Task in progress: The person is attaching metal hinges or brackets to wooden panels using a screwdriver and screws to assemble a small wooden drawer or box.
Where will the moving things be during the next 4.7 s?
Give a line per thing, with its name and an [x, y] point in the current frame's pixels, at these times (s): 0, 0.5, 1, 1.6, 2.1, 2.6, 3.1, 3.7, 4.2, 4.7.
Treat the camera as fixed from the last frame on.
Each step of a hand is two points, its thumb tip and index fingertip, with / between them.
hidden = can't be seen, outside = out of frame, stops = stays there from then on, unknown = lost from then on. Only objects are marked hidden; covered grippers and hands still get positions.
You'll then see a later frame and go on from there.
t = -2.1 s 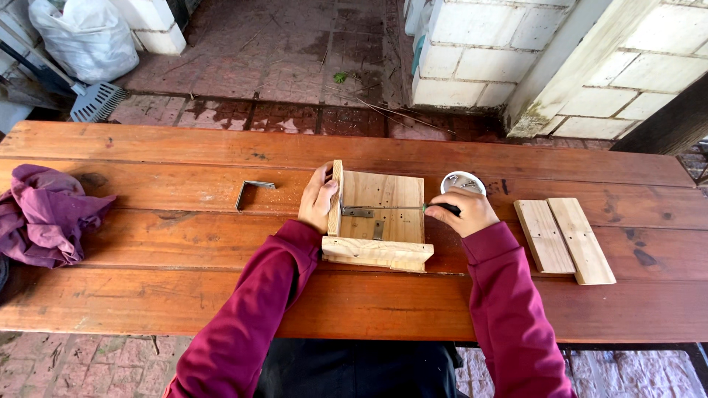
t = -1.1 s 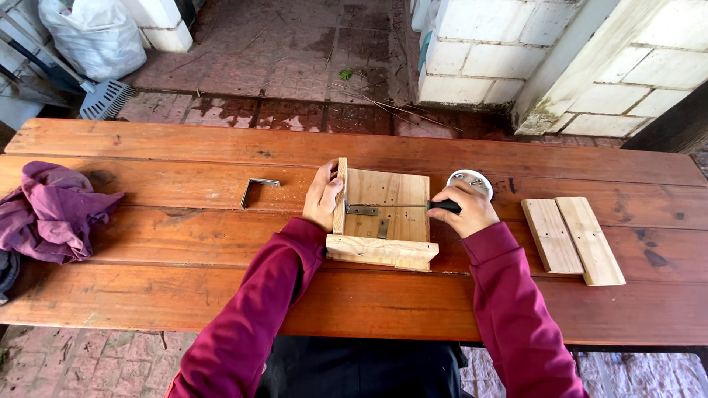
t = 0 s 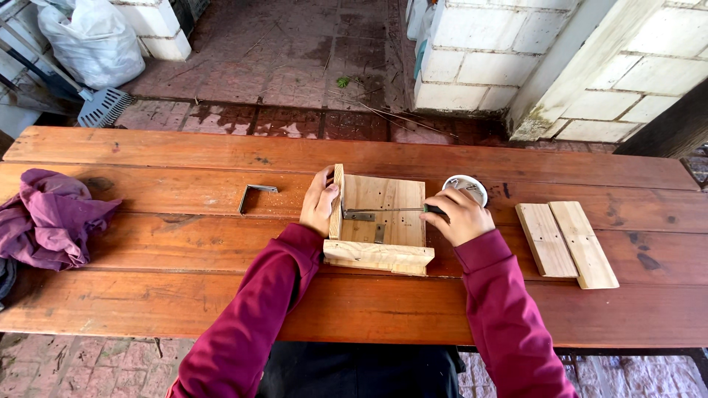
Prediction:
screwdriver with black and green handle: [407, 209] [410, 214] [406, 213] [404, 211] [378, 213] [450, 210] [452, 231] stops
right hand: [424, 215]/[428, 203] [425, 222]/[428, 208] [424, 217]/[426, 204] [426, 208]/[424, 207] [427, 213]/[421, 203] [459, 232]/[469, 224] [425, 225]/[430, 214] [345, 207]/[349, 208] [341, 207]/[347, 203] [340, 205]/[347, 202]

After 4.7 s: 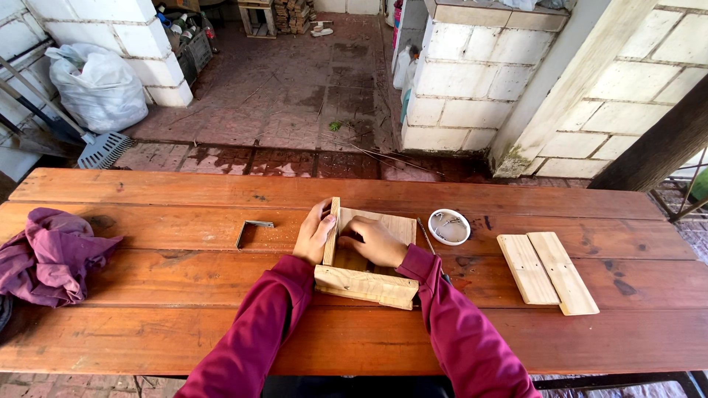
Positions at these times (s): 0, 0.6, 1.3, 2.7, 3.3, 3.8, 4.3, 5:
small wooden side panel: [332, 230] [332, 230] [332, 231] [335, 233] [335, 236] [336, 235] [330, 233] [345, 202]
small metal screw: hidden hidden hidden [467, 183] [448, 228] hidden hidden hidden
left hand: [330, 216]/[334, 197] [331, 215]/[334, 198] [332, 215]/[334, 198] [335, 218]/[335, 201] [333, 219]/[333, 203] [338, 222]/[336, 201] [327, 211]/[336, 200] [302, 199]/[323, 196]
right hand: [336, 238]/[341, 235] [340, 240]/[343, 238] [339, 243]/[341, 237] [470, 184]/[472, 182] [447, 231]/[451, 231] [451, 224]/[452, 219] [349, 243]/[333, 243] [365, 203]/[363, 193]

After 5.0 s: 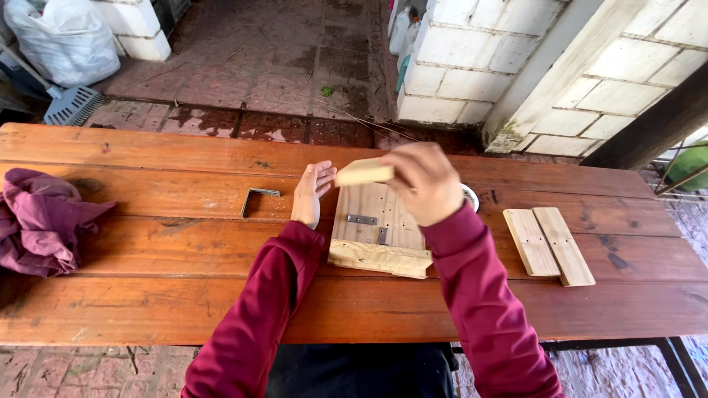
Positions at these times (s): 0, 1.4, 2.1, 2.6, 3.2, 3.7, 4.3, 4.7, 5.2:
screwdriver with black and green handle: [455, 239] [455, 239] [455, 239] [455, 239] [455, 239] [455, 239] [434, 184] [375, 174] [378, 177]
small wooden side panel: [371, 171] [581, 248] [570, 237] [569, 234] [571, 241] stops
left hand: [311, 167]/[331, 164] [347, 187]/[358, 188] [346, 187]/[358, 189] [345, 188]/[358, 187] [359, 215]/[361, 200] [355, 224]/[361, 210] [348, 228]/[365, 200] [366, 212]/[365, 203] [367, 212]/[364, 207]
right hand: [385, 173]/[384, 162] [554, 261]/[578, 249] [547, 239]/[568, 229] [540, 232]/[574, 219] [386, 206]/[384, 204] [452, 269]/[470, 247] [437, 165]/[452, 153] [378, 156]/[384, 141] [372, 159]/[382, 136]

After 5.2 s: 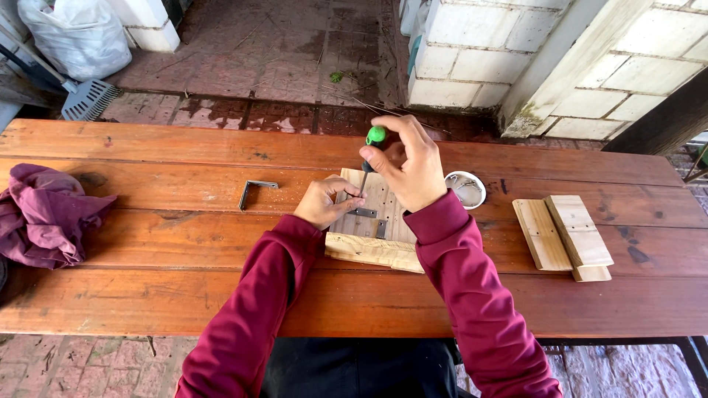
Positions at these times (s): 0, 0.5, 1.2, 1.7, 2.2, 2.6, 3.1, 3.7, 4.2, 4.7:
screwdriver with black and green handle: [368, 166] [377, 163] [364, 165] [361, 164] [361, 162] [353, 166] [363, 163] [370, 162] [371, 164] [474, 184]
left hand: [365, 202]/[363, 196] [367, 204]/[361, 197] [362, 205]/[361, 198] [363, 200]/[363, 195] [360, 212]/[361, 197] [356, 215]/[362, 192] [358, 214]/[365, 196] stops
right hand: [364, 147]/[374, 122] [388, 137]/[376, 137] [367, 112]/[361, 135] [368, 109]/[347, 131] [371, 98]/[353, 116] [342, 113]/[349, 118] [353, 108]/[363, 111] [370, 106]/[379, 108] [370, 118]/[375, 116] [496, 181]/[507, 169]

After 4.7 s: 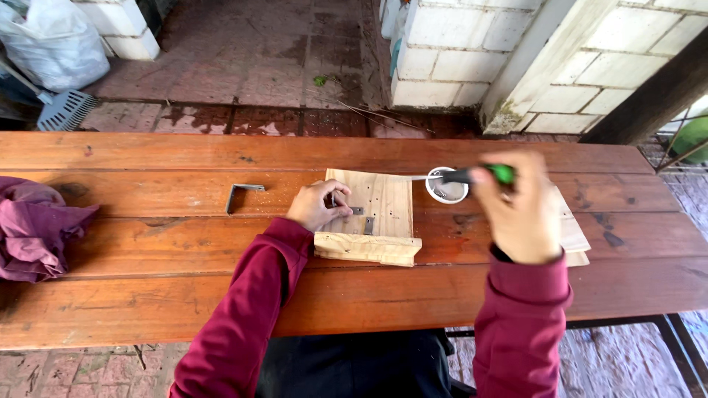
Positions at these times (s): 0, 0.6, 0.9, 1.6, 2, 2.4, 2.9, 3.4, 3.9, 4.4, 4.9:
screwdriver with black and green handle: [456, 176] [437, 230] [426, 185] stops
small metal screw: hidden hidden [347, 209] hidden hidden hidden [350, 196] [379, 198] [458, 162] [455, 180] [453, 178]
left hand: [350, 212]/[349, 193] [343, 212]/[351, 194] [340, 219]/[351, 195] [339, 217]/[336, 204] [340, 216]/[335, 206] [338, 217]/[335, 207] [338, 216]/[335, 207] [339, 217]/[335, 207] [342, 218]/[336, 206] [333, 212]/[334, 206] [338, 215]/[339, 204]
right hand: [476, 172]/[486, 160] [433, 251]/[455, 258] [387, 207]/[389, 204] [344, 214]/[358, 201] [347, 214]/[353, 210] [348, 210]/[349, 206] [356, 200]/[352, 197] [386, 203]/[382, 198] [459, 165]/[461, 161] [454, 182]/[455, 180] [453, 180]/[455, 178]

